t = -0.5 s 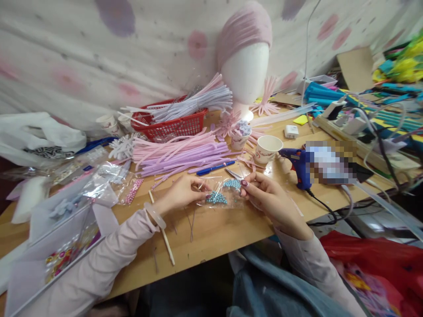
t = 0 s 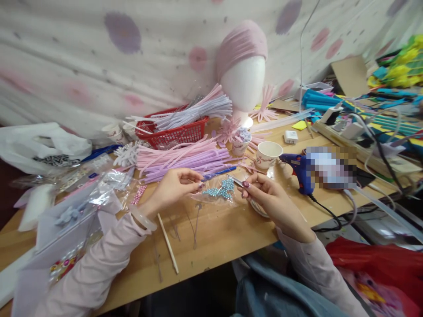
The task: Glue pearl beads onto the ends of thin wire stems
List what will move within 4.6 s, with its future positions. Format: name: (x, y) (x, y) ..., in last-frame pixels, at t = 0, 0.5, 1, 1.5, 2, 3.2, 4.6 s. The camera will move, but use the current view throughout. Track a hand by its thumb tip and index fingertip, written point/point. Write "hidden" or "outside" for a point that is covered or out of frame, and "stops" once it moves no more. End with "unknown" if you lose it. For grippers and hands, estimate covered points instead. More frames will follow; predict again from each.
clear bag of blue pearl beads: (218, 189) (209, 190) stops
single blue pearl bead: hidden hidden hidden (174, 188) (176, 190) (173, 196) (174, 197)
left hand: (202, 187)/(202, 180) (181, 183)/(174, 178) (179, 185)/(173, 180) (175, 184)/(173, 179) (176, 186)/(175, 183) (170, 187)/(172, 197) (173, 191)/(175, 193)
right hand: (241, 182)/(246, 188) (209, 199)/(212, 203) (197, 209)/(203, 220) (197, 210)/(203, 222) (195, 211)/(201, 222) (192, 211)/(200, 222) (192, 210)/(200, 220)

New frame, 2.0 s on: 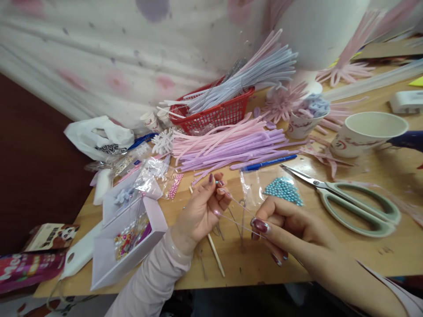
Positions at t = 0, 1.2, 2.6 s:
single blue pearl bead: (219, 183) (219, 194) (221, 194)
left hand: (217, 178)/(218, 176) (217, 183)/(216, 193) (221, 188)/(221, 189)

